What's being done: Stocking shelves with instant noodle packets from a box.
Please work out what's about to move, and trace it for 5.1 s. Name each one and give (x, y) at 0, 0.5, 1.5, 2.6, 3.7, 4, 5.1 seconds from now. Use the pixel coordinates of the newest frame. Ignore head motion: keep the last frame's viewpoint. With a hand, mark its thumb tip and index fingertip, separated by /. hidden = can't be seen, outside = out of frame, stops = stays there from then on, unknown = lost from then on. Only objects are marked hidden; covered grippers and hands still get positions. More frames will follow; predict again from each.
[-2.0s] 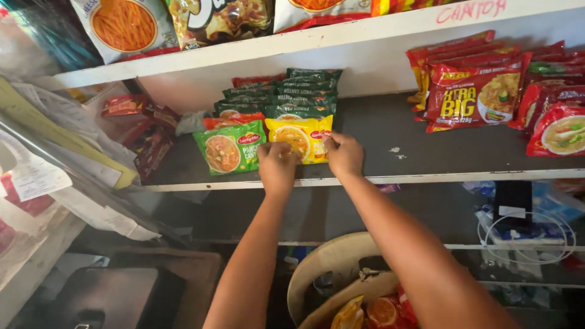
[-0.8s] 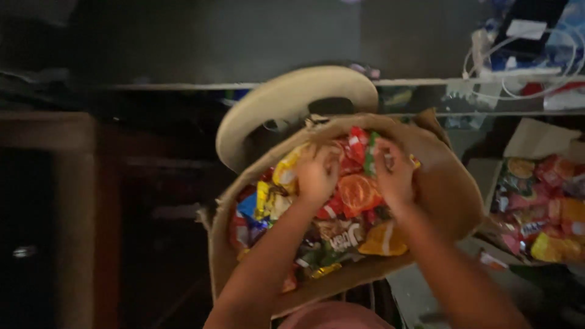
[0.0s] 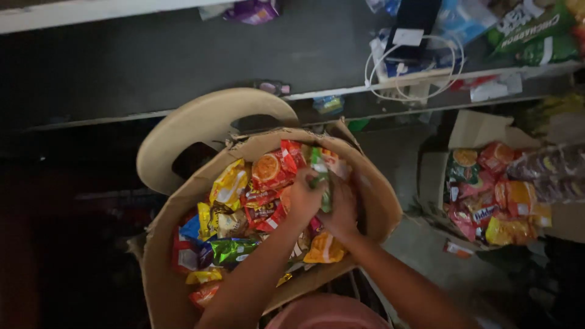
green noodle packet: (322, 178) (311, 187) (239, 205) outside outside outside outside
dark red pancit canton packet: (271, 170) (271, 170) (271, 170) (271, 170) (271, 170) (271, 170) (291, 185)
left hand: (325, 184)/(315, 175) (272, 190)/(266, 178) (189, 216)/(115, 176) outside outside (44, 55)/outside (285, 192)/(275, 194)
right hand: (316, 207)/(331, 172) (337, 164)/(308, 160) (227, 152)/(238, 146) outside (54, 10)/outside (111, 28)/outside (324, 221)/(322, 209)

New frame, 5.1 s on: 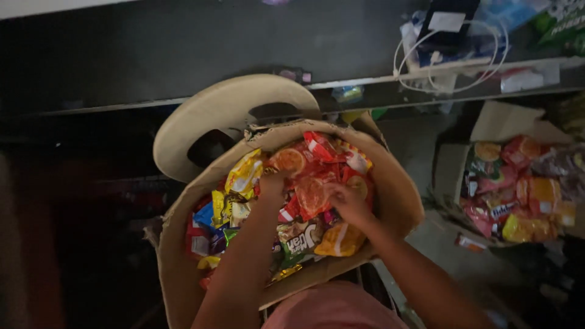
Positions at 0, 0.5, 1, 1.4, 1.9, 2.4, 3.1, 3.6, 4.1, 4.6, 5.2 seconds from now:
dark red pancit canton packet: (294, 163) (286, 186) (211, 179) (22, 123) outside outside outside stops
yellow noodle packet: hidden hidden (270, 186) (270, 186) (270, 186) (270, 186) (270, 186) (270, 186) (291, 171) (288, 180) (203, 187)
left hand: (288, 169)/(278, 172) (270, 201)/(265, 186) (178, 187)/(183, 166) outside/(1, 137) outside outside outside (280, 179)/(279, 170) (290, 166)/(278, 164) (263, 187)/(268, 176) (153, 173)/(165, 175)
right hand: (328, 197)/(326, 185) (321, 169)/(310, 165) (274, 148)/(265, 139) (145, 110)/(149, 95) outside outside (97, 103)/(89, 82) (315, 178)/(319, 175) (328, 209)/(329, 204) (318, 173)/(321, 164) (282, 130)/(272, 127)

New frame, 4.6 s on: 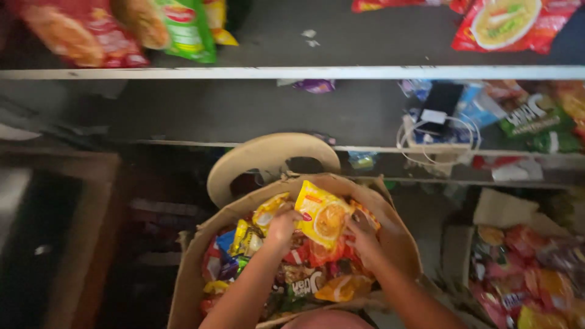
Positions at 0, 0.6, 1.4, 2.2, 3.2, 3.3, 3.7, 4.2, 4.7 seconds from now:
yellow noodle packet: (323, 214) (285, 184) (225, 213) (186, 43) (178, 43) (174, 43) (175, 53) (179, 48) (158, 39)
left hand: (301, 216)/(305, 209) (244, 177)/(249, 181) (234, 186)/(231, 182) (152, 56)/(132, 40) (150, 59)/(124, 25) (149, 58)/(121, 25) (149, 55)/(130, 29) (150, 60)/(128, 31) (257, 181)/(258, 176)
right hand: (347, 216)/(349, 211) (334, 165)/(326, 163) (247, 206)/(254, 190) (206, 63)/(215, 53) (199, 59)/(211, 41) (194, 58)/(204, 43) (193, 58)/(208, 58) (214, 50)/(232, 37) (301, 161)/(305, 151)

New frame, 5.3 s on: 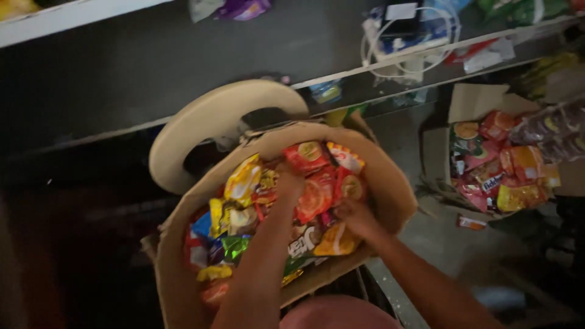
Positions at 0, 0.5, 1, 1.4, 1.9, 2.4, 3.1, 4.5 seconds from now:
red chicken noodle packet: (307, 155) (305, 159) (313, 173) (301, 157) (221, 235) (298, 104) outside hidden
left hand: (305, 169)/(296, 168) (294, 165)/(291, 165) (287, 180)/(288, 173) (227, 164)/(233, 160) (212, 179)/(214, 173) (244, 125)/(181, 70) outside (284, 152)/(287, 140)
right hand: (335, 211)/(334, 206) (331, 205)/(329, 200) (331, 165)/(321, 157) (322, 141)/(315, 135) (270, 206)/(265, 125) (318, 100)/(315, 76) outside (314, 153)/(308, 140)

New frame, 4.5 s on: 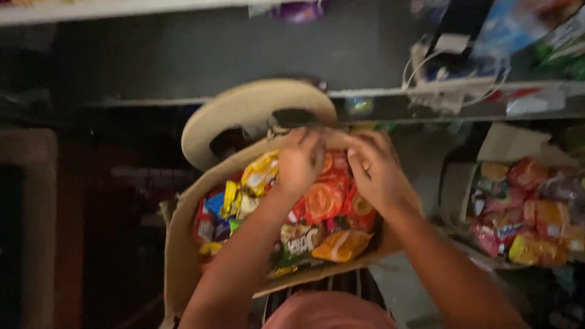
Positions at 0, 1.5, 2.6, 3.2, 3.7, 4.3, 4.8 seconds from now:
orange-red pancit canton packet: (324, 200) (286, 167) outside outside outside outside hidden
left hand: (320, 145)/(326, 134) (243, 148)/(246, 149) outside outside outside outside (276, 74)/(284, 53)
right hand: (352, 150)/(348, 136) (327, 143)/(320, 139) outside outside outside outside (332, 89)/(325, 70)

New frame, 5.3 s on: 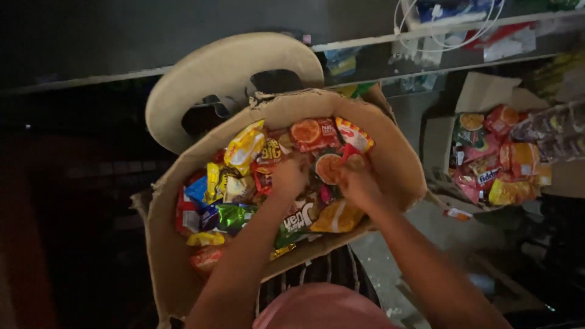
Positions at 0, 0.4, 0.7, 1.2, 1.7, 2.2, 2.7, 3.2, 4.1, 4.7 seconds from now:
dark red pancit canton packet: (314, 133) (318, 134) (321, 138) (305, 168) (250, 202) (241, 199) (233, 64) outside outside outside
left hand: (307, 168)/(307, 160) (315, 146)/(303, 134) (324, 142)/(309, 129) (283, 172)/(277, 153) (179, 217)/(177, 210) (123, 211)/(107, 203) (60, 61)/(87, 56) outside outside outside
right hand: (337, 178)/(332, 166) (341, 196)/(336, 183) (336, 200)/(332, 186) (344, 154)/(339, 144) (323, 166)/(316, 152) (324, 161)/(311, 150) (382, 31)/(359, 21) outside outside outside

